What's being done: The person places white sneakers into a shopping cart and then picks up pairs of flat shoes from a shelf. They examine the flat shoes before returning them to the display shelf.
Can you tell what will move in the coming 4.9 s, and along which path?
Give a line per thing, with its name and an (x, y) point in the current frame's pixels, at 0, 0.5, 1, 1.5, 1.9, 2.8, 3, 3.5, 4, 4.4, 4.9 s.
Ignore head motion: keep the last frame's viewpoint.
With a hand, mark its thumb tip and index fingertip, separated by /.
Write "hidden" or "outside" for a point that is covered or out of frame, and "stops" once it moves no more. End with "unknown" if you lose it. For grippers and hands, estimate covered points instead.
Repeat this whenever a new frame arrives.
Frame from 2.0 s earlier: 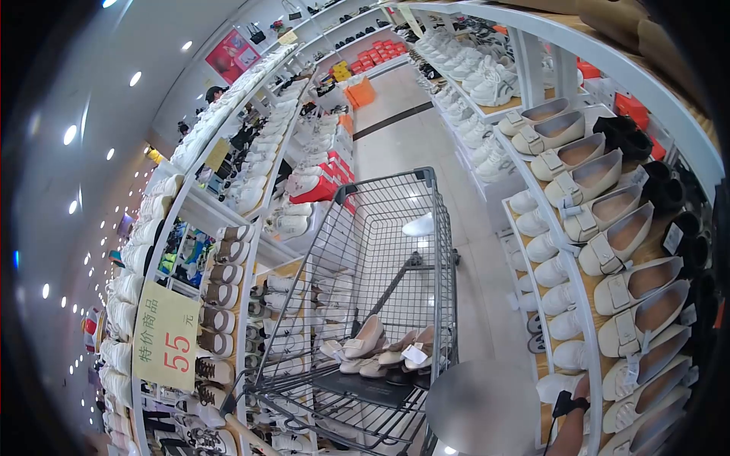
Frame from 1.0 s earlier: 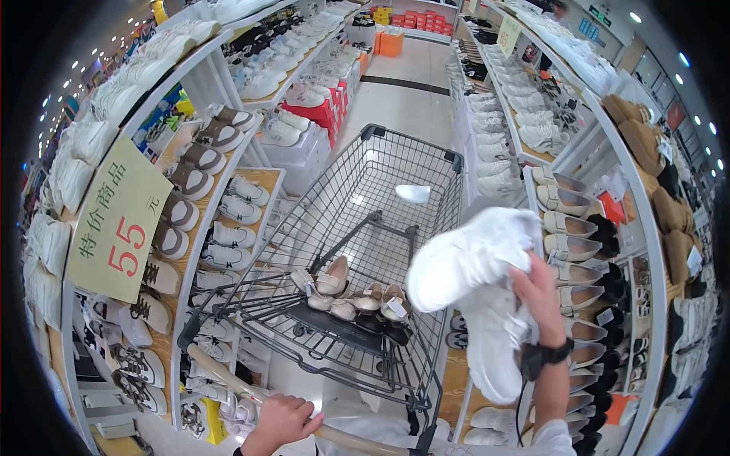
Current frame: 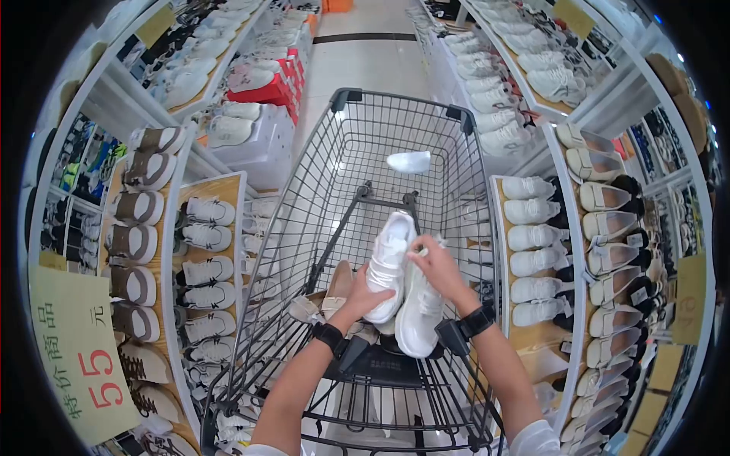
pair of white sneakers: (405, 279) (411, 267) (423, 266) (427, 269) (439, 255) (436, 266) stops
pair of white sneakers: (541, 397) (541, 397) (541, 397) (541, 397) (541, 397) (526, 400) (523, 400) (519, 402) (515, 383) (537, 361) (511, 304)
left hand: (393, 293)/(369, 263) (398, 281)/(377, 270) (413, 282)/(390, 270) (412, 283)/(396, 269) (420, 289)/(411, 268) (436, 304)/(442, 284) (433, 306)/(443, 284) (438, 306)/(446, 285) (439, 310)/(450, 284) (343, 256)/(357, 228) (308, 248)/(302, 210)
right hand: (409, 256)/(415, 245) (434, 275)/(427, 251) (441, 303)/(436, 276) (441, 283)/(440, 281) (440, 275)/(438, 268) (533, 410)/(539, 413) (553, 407)/(557, 412) (547, 403)/(546, 408) (537, 388)/(527, 392) (569, 355)/(558, 360) (545, 278)/(540, 275)

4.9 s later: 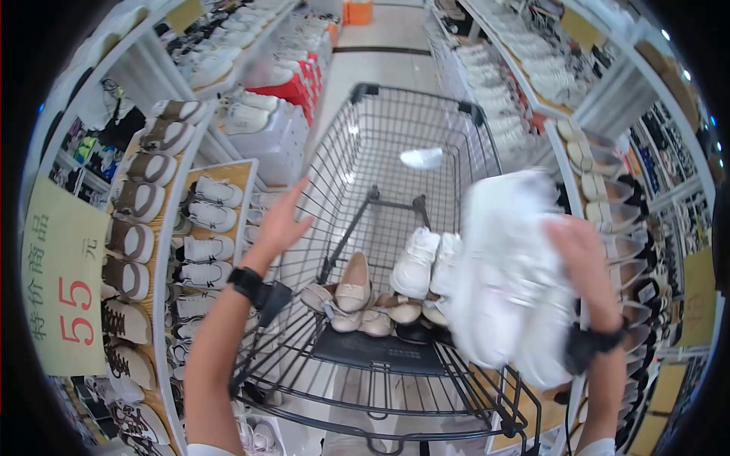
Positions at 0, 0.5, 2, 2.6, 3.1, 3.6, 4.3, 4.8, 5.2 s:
gray wire shopping cart: (388, 251) (415, 227) (404, 245) (400, 243) (404, 236) (401, 222) (394, 195) (388, 175) (387, 156)
pair of white sneakers: (513, 274) (344, 270) (372, 245) (344, 212) stops
left hand: (308, 218)/(306, 178) (319, 223)/(308, 182) (324, 209)/(309, 170) (315, 200)/(312, 185) (312, 198)/(314, 183) (311, 174)/(312, 166) (314, 132)/(314, 126) (312, 112)/(311, 108) (313, 94)/(313, 91)
right hand: (546, 229)/(542, 232) (335, 234)/(348, 233) (360, 285)/(365, 264) (508, 202)/(524, 189) (503, 195)/(503, 193) (497, 177)/(496, 179) (481, 142)/(481, 147) (467, 118)/(468, 124) (457, 94)/(459, 100)

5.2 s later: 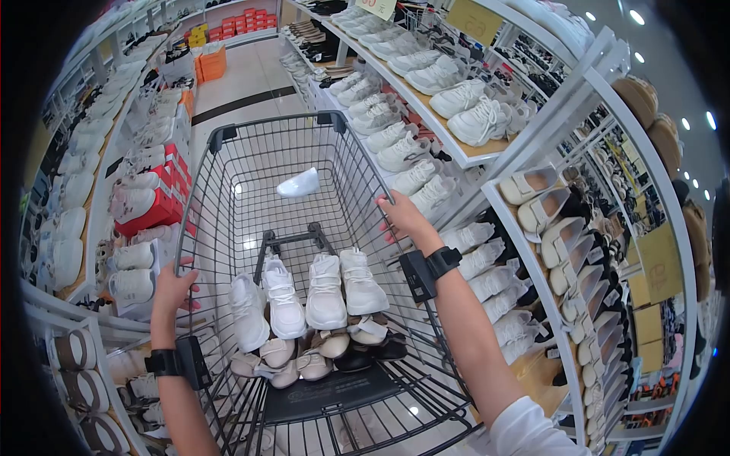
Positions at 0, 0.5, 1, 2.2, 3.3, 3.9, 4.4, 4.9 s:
gray wire shopping cart: (302, 274) (278, 216) (259, 166) (248, 105) (253, 93) (254, 91) (248, 92) (233, 95)
left hand: (193, 273)/(189, 261) (182, 226)/(179, 220) (180, 169)/(178, 168) (191, 108)/(189, 109) (180, 110)/(179, 110) stops
right hand: (379, 200)/(380, 202) (343, 161)/(346, 160) (320, 121)/(323, 121) (299, 73)/(302, 74) (287, 49)/(291, 63) (284, 50)/(290, 62) (281, 53)/(286, 65) (277, 56)/(282, 67)

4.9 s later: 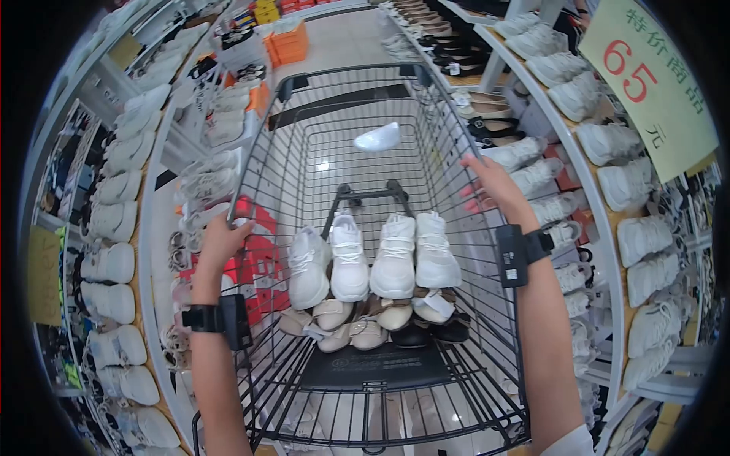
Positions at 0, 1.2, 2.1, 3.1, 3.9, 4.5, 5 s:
gray wire shopping cart: (371, 234) (372, 225) (388, 218) (389, 238) (384, 235) (388, 232) (368, 236)
pair of white sneakers with maroon accents: (565, 256) (565, 256) (565, 256) (565, 290) (557, 294) (567, 319) (556, 227)
right hand: (468, 155)/(464, 166) (471, 144)/(464, 158) (471, 138)/(463, 152) (577, 295)/(590, 289) (576, 276)/(578, 280) (596, 320)/(598, 330) (654, 190)/(649, 193)

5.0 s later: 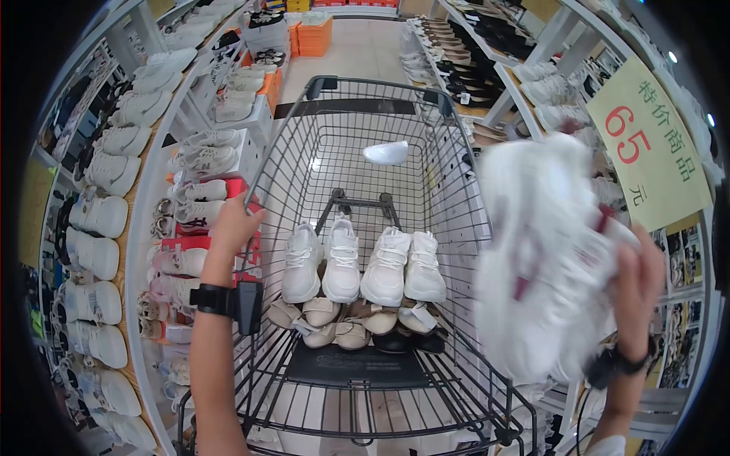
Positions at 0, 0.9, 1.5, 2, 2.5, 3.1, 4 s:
gray wire shopping cart: (365, 242) (343, 237) (348, 240) (347, 240) (349, 240) (361, 244) (375, 236)
pair of white sneakers with maroon accents: (545, 256) (377, 211) (382, 212) (387, 215) (398, 211) stops
right hand: (626, 241)/(622, 243) (406, 234)/(418, 192) (411, 220)/(419, 200) (345, 216)/(332, 204) (387, 240)/(384, 216) (367, 248)/(377, 217) (468, 182)/(468, 187)

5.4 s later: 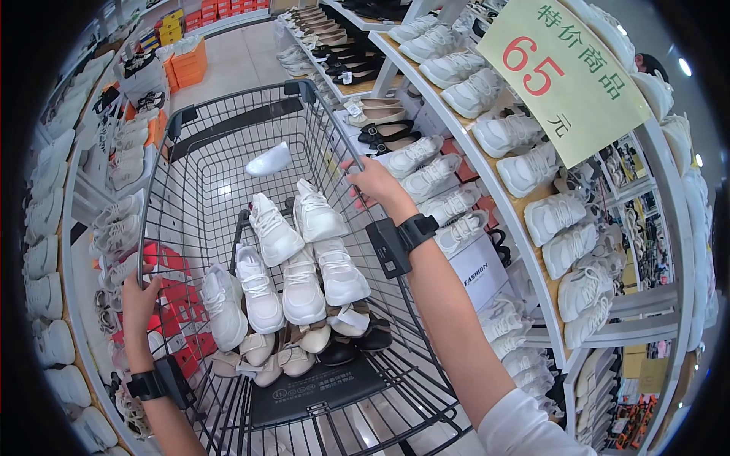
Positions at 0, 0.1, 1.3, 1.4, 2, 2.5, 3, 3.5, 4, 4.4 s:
gray wire shopping cart: (276, 256) (277, 255) (244, 199) (241, 191) (232, 149) (231, 107) (238, 83) (238, 58) (239, 41) (234, 33)
left hand: (156, 279)/(151, 270) (155, 279)/(151, 270) (138, 223)/(134, 222) (136, 213)/(132, 212) (138, 174)/(134, 175) (150, 134)/(145, 136) (177, 91)/(169, 96) (193, 57)/(185, 62) (199, 39)/(192, 42) (198, 31)/(192, 35)
right hand: (349, 178)/(344, 169) (350, 178)/(344, 168) (319, 130)/(309, 121) (314, 122)/(305, 114) (296, 92)/(289, 87) (283, 63)/(280, 62) (295, 48)/(289, 47) (290, 35)/(285, 35) (282, 23)/(279, 25) (275, 16)/(273, 18)

